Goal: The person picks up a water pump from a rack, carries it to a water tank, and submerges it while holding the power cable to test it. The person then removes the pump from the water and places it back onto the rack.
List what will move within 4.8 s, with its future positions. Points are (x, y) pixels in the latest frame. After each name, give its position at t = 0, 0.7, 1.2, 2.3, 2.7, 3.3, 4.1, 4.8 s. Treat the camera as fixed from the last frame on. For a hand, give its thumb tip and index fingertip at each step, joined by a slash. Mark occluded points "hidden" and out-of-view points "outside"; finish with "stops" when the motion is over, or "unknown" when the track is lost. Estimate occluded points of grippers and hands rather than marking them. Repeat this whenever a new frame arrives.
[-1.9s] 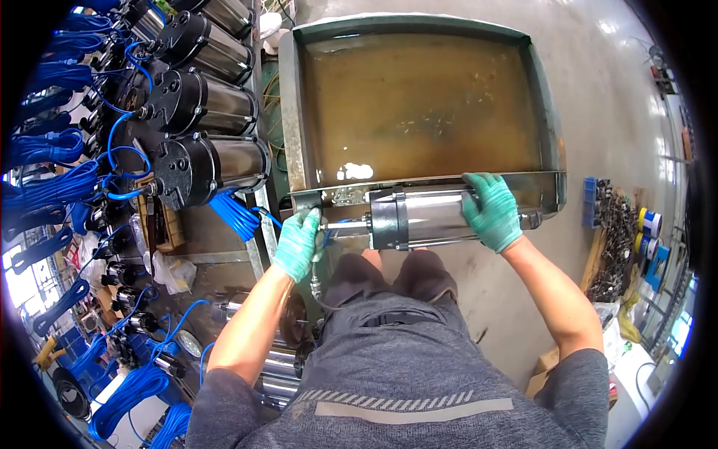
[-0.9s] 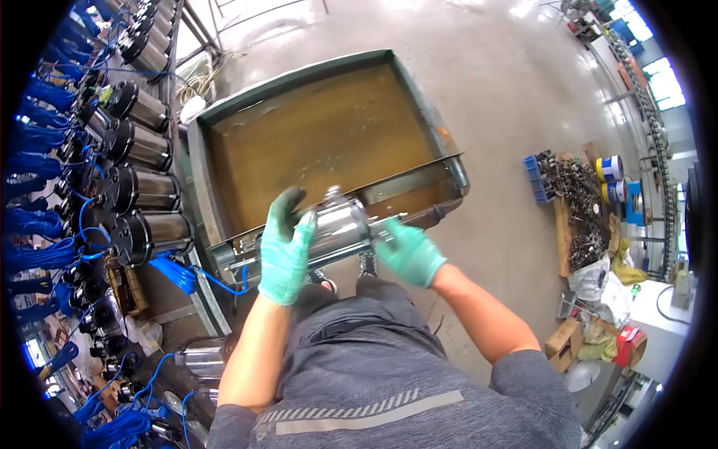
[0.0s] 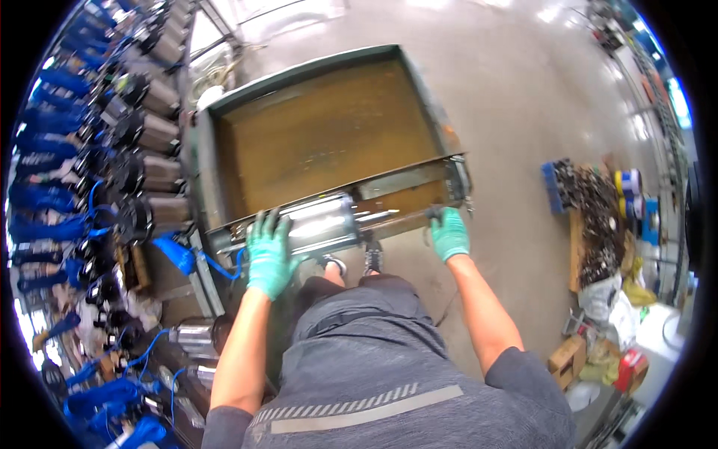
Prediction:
steel water pump with black ends: (311, 228) (308, 231) (308, 231) (289, 225) (263, 170) (305, 167) (311, 166) (312, 161)
coiled blue power cable: (175, 253) (175, 253) (174, 252) (161, 247) (170, 245) (178, 244) (189, 247) (190, 246)
bent metal hook: hidden (457, 243) (405, 242) (364, 199) (333, 140) (357, 143) (368, 153) (365, 149)
left hand: (304, 258)/(288, 217) (243, 284)/(233, 273) (227, 271)/(220, 275) (216, 233)/(220, 246) (203, 188)/(210, 198) (251, 174)/(254, 187) (243, 198)/(245, 193) (244, 198)/(244, 198)
right hand: (434, 220)/(438, 214) (490, 254)/(480, 258) (438, 231)/(429, 239) (387, 149)/(375, 162) (360, 88)/(348, 100) (364, 117)/(358, 123) (377, 141)/(381, 151) (377, 140)/(375, 148)

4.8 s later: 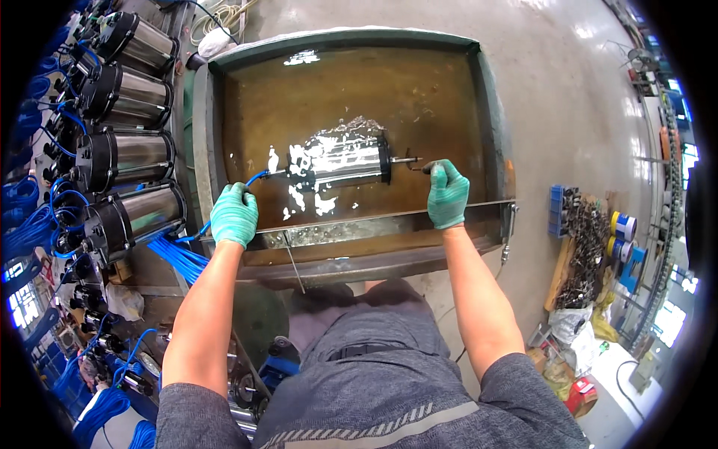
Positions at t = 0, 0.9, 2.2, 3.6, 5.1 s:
steel water pump with black ends: (342, 161) (339, 164) (337, 163) (339, 163) (324, 171)
bent metal hook: (416, 167) (415, 169) (417, 167) (417, 167) (435, 178)
left hand: (247, 193)/(247, 192) (252, 197)/(250, 195) (252, 196)/(250, 195) (249, 196)/(249, 196) (194, 147)/(202, 180)
right hand: (435, 162)/(428, 168) (446, 166)/(435, 174) (442, 167)/(433, 174) (437, 167)/(429, 174) (478, 124)/(450, 149)

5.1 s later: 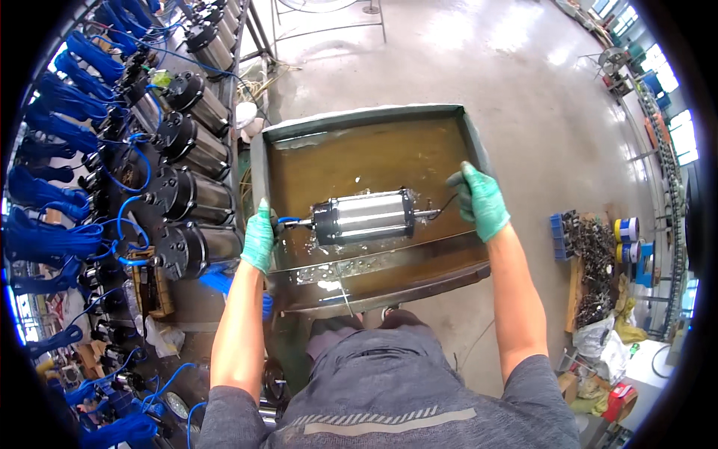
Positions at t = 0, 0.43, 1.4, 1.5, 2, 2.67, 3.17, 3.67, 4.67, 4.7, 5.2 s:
steel water pump with black ends: (363, 218) (346, 250) (372, 281) (370, 278) (356, 277) (360, 277) (377, 279) (383, 273) (388, 269) (391, 268) (388, 276)
coiled blue power cable: (230, 285) (242, 306) (211, 291) (210, 290) (222, 294) stops
bent metal hook: (445, 205) (467, 235) (457, 289) (458, 308) hidden hidden hidden hidden hidden hidden hidden
left hand: (264, 195)/(269, 222) (193, 247)/(210, 275) (279, 272)/(275, 270) (278, 270)/(275, 263) (285, 323)/(282, 309) (293, 298)/(290, 284) (302, 309)/(296, 289) (306, 280)/(302, 281) (313, 289)/(312, 284) (312, 284)/(313, 286) (304, 288)/(303, 282)
right hand: (467, 164)/(452, 185) (513, 189)/(495, 215) (482, 264)/(476, 281) (474, 279)/(469, 292) (480, 297)/(480, 293) (451, 270)/(454, 266) (441, 275)/(447, 274) (449, 267)/(450, 257) (454, 269)/(462, 261) (454, 268)/(463, 261) (452, 257)/(462, 271)

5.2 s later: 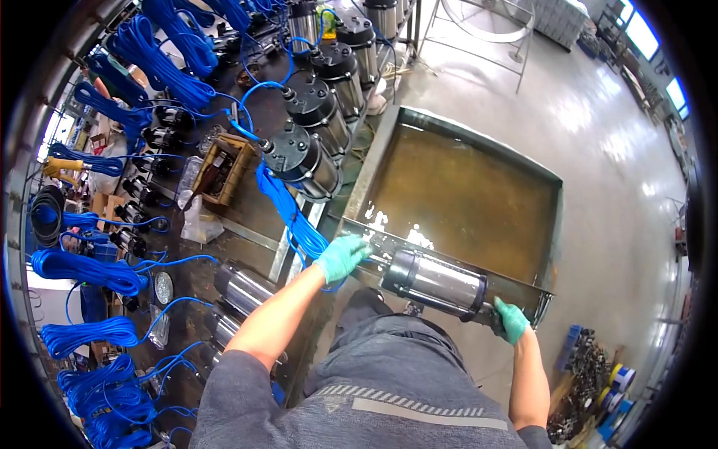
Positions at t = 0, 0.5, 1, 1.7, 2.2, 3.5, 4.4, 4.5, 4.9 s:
steel water pump with black ends: (435, 284) (434, 285) (433, 285) (433, 286) (429, 283) (417, 270) (418, 274) (430, 279) (438, 282)
left hand: (369, 251)/(370, 246) (363, 271)/(373, 252) (367, 271)/(373, 246) (370, 245)/(365, 258) (339, 240)/(338, 234) (379, 274)/(366, 247) (383, 278)/(369, 254) (367, 263)/(353, 245) (311, 219)/(297, 226)
right hand: (496, 297)/(498, 313) (495, 303)/(492, 301) (495, 303)/(492, 303) (495, 304)/(491, 303) (492, 309)/(489, 304) (479, 314)/(476, 306) (503, 308)/(508, 302) (481, 300)/(486, 293) (477, 292)/(489, 280)

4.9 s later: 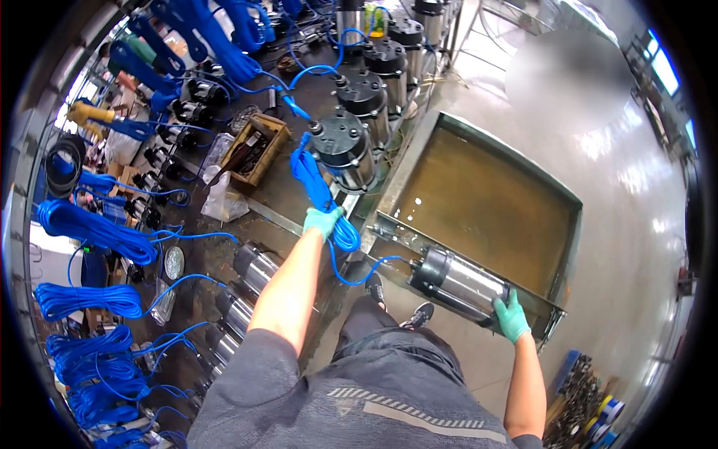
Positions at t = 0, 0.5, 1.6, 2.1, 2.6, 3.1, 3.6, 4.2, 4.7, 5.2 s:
steel water pump with black ends: (460, 286) (460, 285) (294, 231) (292, 236) (303, 235) (296, 238) (300, 229) stops
coiled blue power cable: (322, 196) (246, 202) (101, 192) (107, 186) (108, 161) (108, 183) (108, 178) stops
rectangular metal water tank: (485, 222) (485, 222) (485, 222) (485, 222) (485, 222) (485, 222) (485, 222) (488, 225) (483, 228) (491, 204)
left hand: (340, 210)/(324, 215) (264, 221)/(258, 203) (162, 177)/(149, 179) (171, 197)/(148, 190) (149, 169)/(130, 170) (144, 183)/(139, 179) (139, 183)/(124, 194) (429, 214)/(421, 211) (426, 203)/(412, 211) (443, 174)/(427, 181)
right hand: (496, 300)/(507, 290) (502, 297)/(503, 284) (347, 223)/(344, 244) (348, 226)/(339, 249) (355, 224)/(346, 247) (352, 227)/(349, 250) (433, 260)/(418, 278) (543, 284)/(544, 283) (537, 273)/(534, 285) (550, 241)/(547, 255)

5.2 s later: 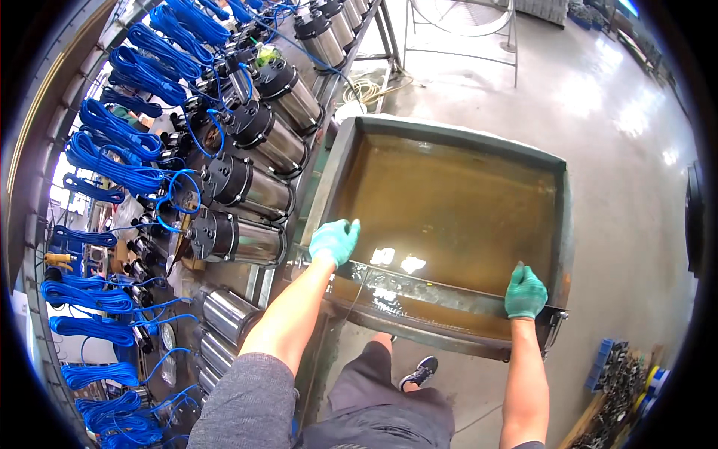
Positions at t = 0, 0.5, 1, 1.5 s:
rectangular metal water tank: (443, 230) (444, 185) (443, 161) (468, 161)
left hand: (358, 222)/(347, 232) (371, 173)/(359, 185) (378, 150)/(366, 162) (381, 138)/(370, 144)
right hand: (521, 263)/(521, 280) (530, 205)/(532, 221) (533, 176)/(536, 191) (529, 168)/(533, 177)

